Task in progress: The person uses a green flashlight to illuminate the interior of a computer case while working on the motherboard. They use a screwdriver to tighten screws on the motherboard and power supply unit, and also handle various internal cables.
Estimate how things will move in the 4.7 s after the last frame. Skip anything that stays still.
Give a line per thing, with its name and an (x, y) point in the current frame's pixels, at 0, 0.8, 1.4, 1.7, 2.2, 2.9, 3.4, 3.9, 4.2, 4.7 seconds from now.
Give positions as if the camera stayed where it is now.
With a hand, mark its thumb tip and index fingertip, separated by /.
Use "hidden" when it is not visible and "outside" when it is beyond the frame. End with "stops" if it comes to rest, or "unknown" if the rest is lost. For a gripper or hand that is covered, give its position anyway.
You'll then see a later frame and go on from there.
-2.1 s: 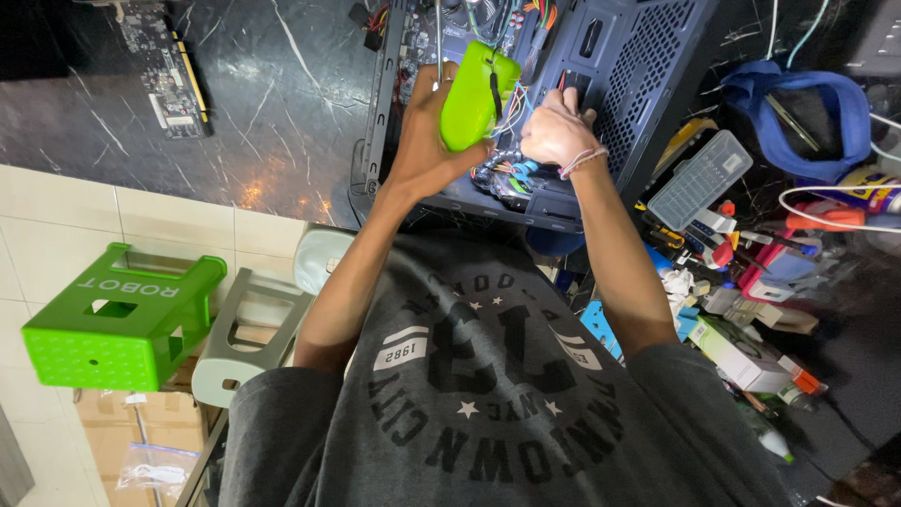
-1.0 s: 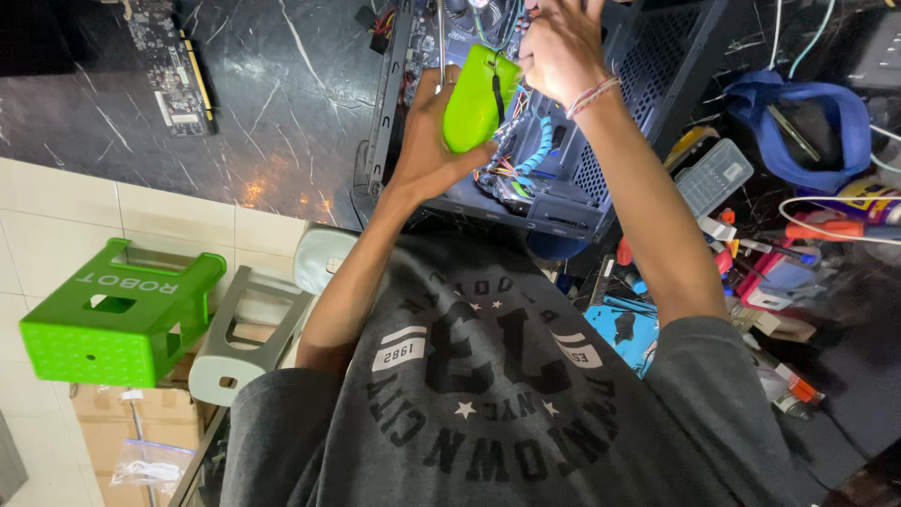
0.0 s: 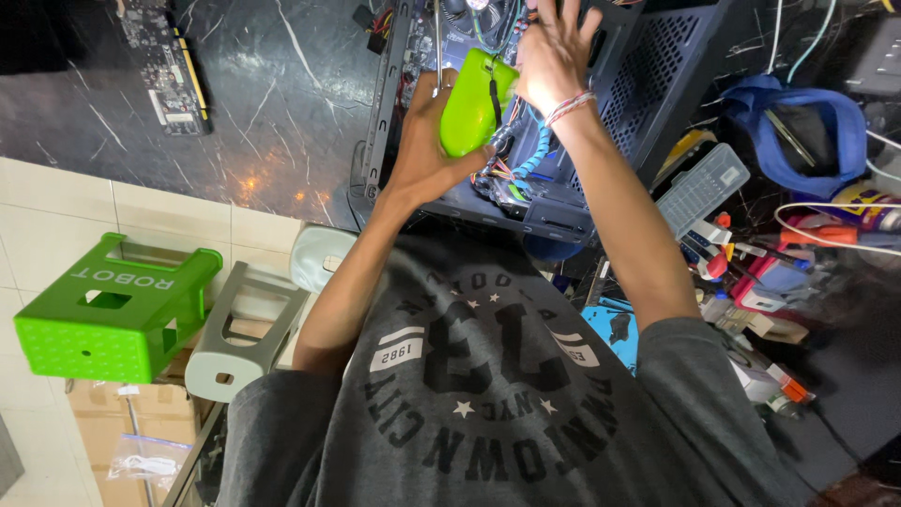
green flashlight: (474, 103) (372, 87) (351, 40) outside outside outside outside outside outside outside
green and black screwdriver: (439, 73) (327, 43) outside outside outside outside outside outside outside outside
left hand: (489, 152)/(470, 90) (414, 131)/(373, 77) (382, 99)/(353, 22) (293, 14)/outside outside outside (347, 0)/outside (405, 41)/outside (401, 38)/outside (397, 22)/outside
right hand: (524, 79)/(530, 62) (492, 70)/(494, 60) (381, 79)/(382, 62) outside outside outside outside outside outside outside

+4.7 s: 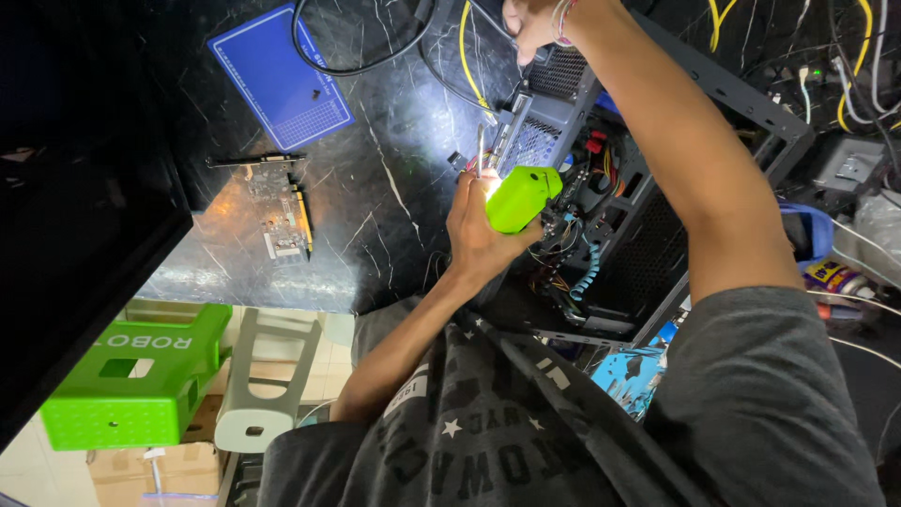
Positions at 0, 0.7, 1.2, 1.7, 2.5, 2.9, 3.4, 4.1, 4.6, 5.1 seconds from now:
green flashlight: (520, 199) (519, 191) (497, 150) (535, 187) (573, 296) (565, 297) (573, 293) (572, 279) stops
green and black screwdriver: (480, 162) (483, 155) (465, 122) (498, 160) (685, 280) (675, 267) (626, 258) stops
black power cable: (363, 69) (365, 69) (381, 71) (400, 117) hidden hidden hidden hidden hidden hidden
left hand: (535, 217)/(494, 176) (539, 220)/(501, 181) (525, 180)/(495, 159) (561, 224)/(525, 191) (593, 317)/(572, 283) (585, 312)/(559, 288) (596, 313)/(565, 281) (595, 298)/(567, 268) stops
right hand: (522, 63)/(522, 40) (520, 65)/(528, 48) (523, 33)/(533, 46) (571, 213)/(573, 156) (674, 301)/(705, 277) (681, 273)/(709, 255) (628, 256)/(644, 242) (631, 264)/(642, 241) stops

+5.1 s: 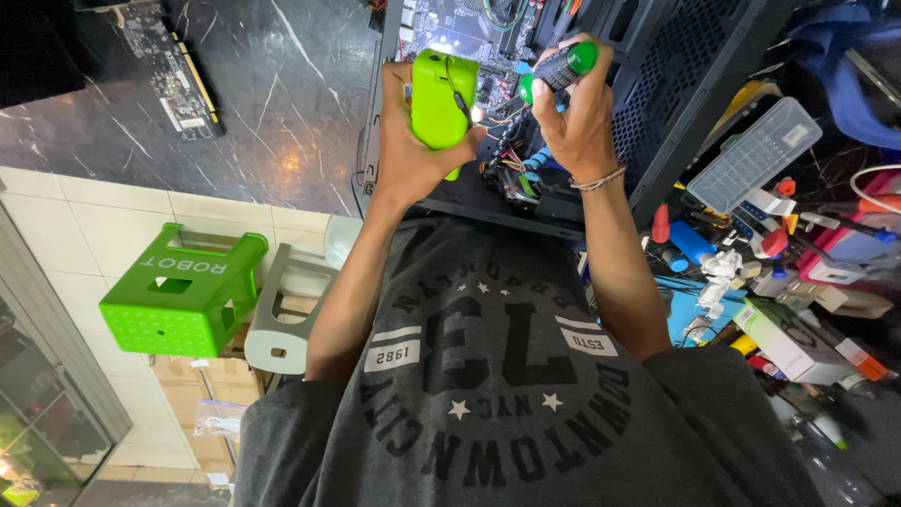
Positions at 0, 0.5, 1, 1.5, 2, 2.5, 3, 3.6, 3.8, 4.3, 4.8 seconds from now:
green flashlight: (443, 101) (446, 142) (436, 143) (439, 136) (436, 130) (435, 131) (432, 142) (336, 140) (314, 121) (287, 76) (290, 72)
green and black screwdriver: (542, 82) (586, 80) (592, 85) (614, 39) outside outside (581, 17) (465, 104) (444, 101) (418, 84) (420, 78)
left hand: (485, 130)/(432, 83) (490, 164)/(429, 127) (483, 158)/(420, 125) (486, 153)/(422, 119) (483, 145)/(419, 115) (484, 145)/(419, 115) (479, 153)/(415, 120) (411, 155)/(335, 113) (372, 136)/(307, 96) (329, 98)/(274, 55) (334, 97)/(281, 50)
right hand: (540, 82)/(562, 51) (599, 75)/(626, 48) (611, 82)/(637, 49) outside outside outside (542, 3)/outside (418, 107)/(402, 47) (404, 98)/(389, 37) (380, 81)/(376, 34) (382, 75)/(380, 21)

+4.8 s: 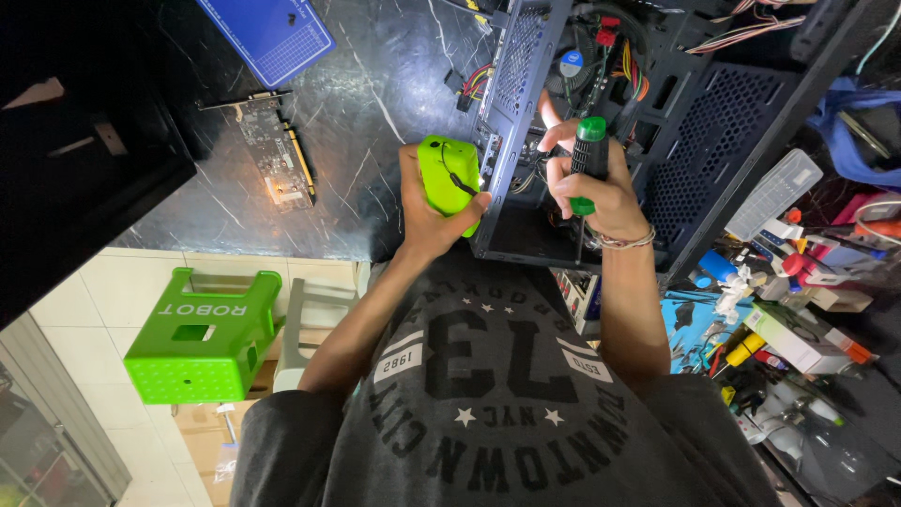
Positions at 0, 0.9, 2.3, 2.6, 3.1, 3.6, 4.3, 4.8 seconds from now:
green flashlight: (448, 175) (508, 199) (529, 195) (523, 201) (524, 194) (527, 195) (526, 193) (519, 191)
green and black screwdriver: (584, 187) (618, 191) (610, 190) (636, 244) (584, 186) (583, 181) (590, 186) (577, 186)
left hand: (486, 192)/(440, 157) (549, 206)/(494, 182) (570, 199)/(514, 181) (562, 195)/(507, 181) (566, 200)/(510, 180) (570, 200)/(513, 181) (570, 191)/(521, 177) (555, 191)/(508, 179)
right hand: (551, 185)/(547, 144) (590, 192)/(577, 165) (586, 192)/(571, 165) (603, 224)/(588, 203) (559, 176)/(554, 159) (556, 181)/(552, 161) (566, 195)/(549, 172) (551, 192)/(541, 176)

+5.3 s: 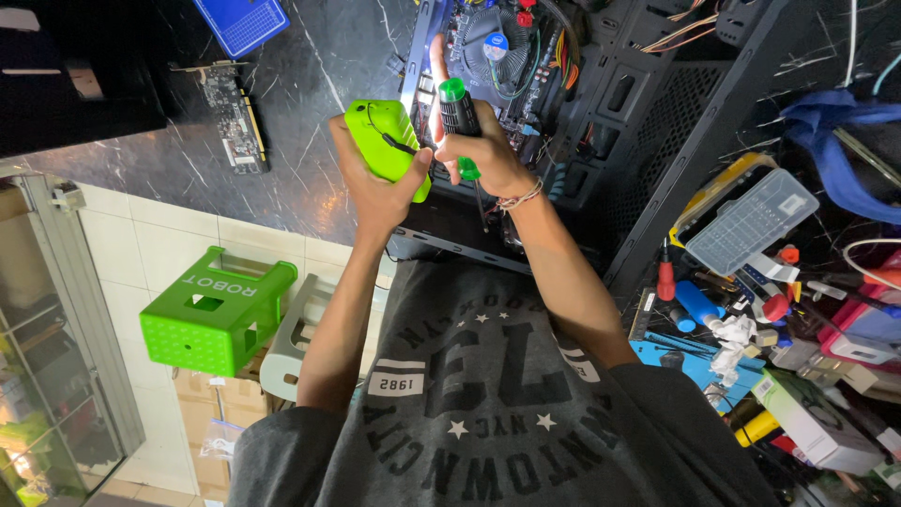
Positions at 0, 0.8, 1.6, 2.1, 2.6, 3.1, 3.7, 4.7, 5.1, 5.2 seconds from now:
green flashlight: (383, 139) (383, 140) (382, 139) (382, 140) (384, 140) (388, 142) (343, 90) outside outside outside
green and black screwdriver: (465, 151) (472, 148) (471, 149) (471, 149) (527, 124) (498, 143) (429, 132) (424, 8) outside outside
left hand: (421, 147)/(371, 126) (421, 147)/(370, 130) (421, 148)/(370, 129) (420, 148)/(369, 130) (425, 148)/(373, 127) (430, 153)/(376, 129) (380, 105)/(336, 65) outside outside outside
right hand: (431, 152)/(428, 137) (437, 152)/(435, 138) (436, 151)/(434, 137) (435, 151)/(435, 138) (501, 93)/(499, 83) (472, 106)/(460, 94) (397, 88)/(401, 71) outside outside outside

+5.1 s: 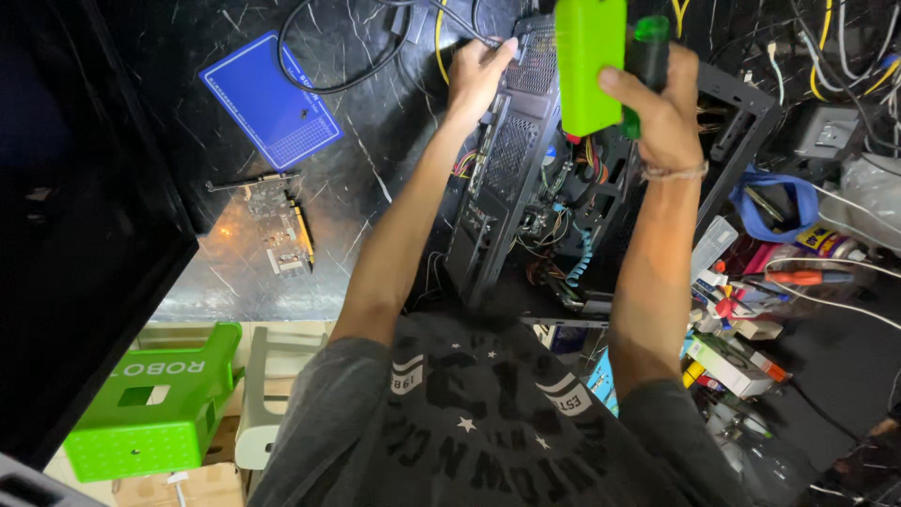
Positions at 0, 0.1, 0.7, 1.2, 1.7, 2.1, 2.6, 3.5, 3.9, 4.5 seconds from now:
green flashlight: (590, 65) (583, 51) (598, 69) (587, 204) (532, 273) (549, 287) (542, 307) (473, 312) (455, 320) (364, 262)
green and black screwdriver: (639, 99) (632, 75) (644, 100) (608, 251) (617, 278) (624, 252) (579, 282) (503, 280) (499, 303) (421, 227)
left hand: (510, 44)/(507, 52) (510, 42)/(510, 58) (490, 45)/(485, 63) (542, 219)/(534, 185) (580, 290)/(532, 255) (578, 303)/(547, 268) (577, 313)/(539, 293) (515, 318)/(475, 304) (497, 325)/(456, 311) (392, 281)/(360, 254)
right hand: (600, 76)/(631, 72) (594, 54)/(613, 60) (609, 75)/(634, 68) (587, 215)/(604, 205) (628, 239)/(602, 245) (657, 214)/(612, 211) (585, 264)/(569, 254) (522, 229)/(540, 238) (556, 245)/(540, 244) (417, 222)/(432, 199)

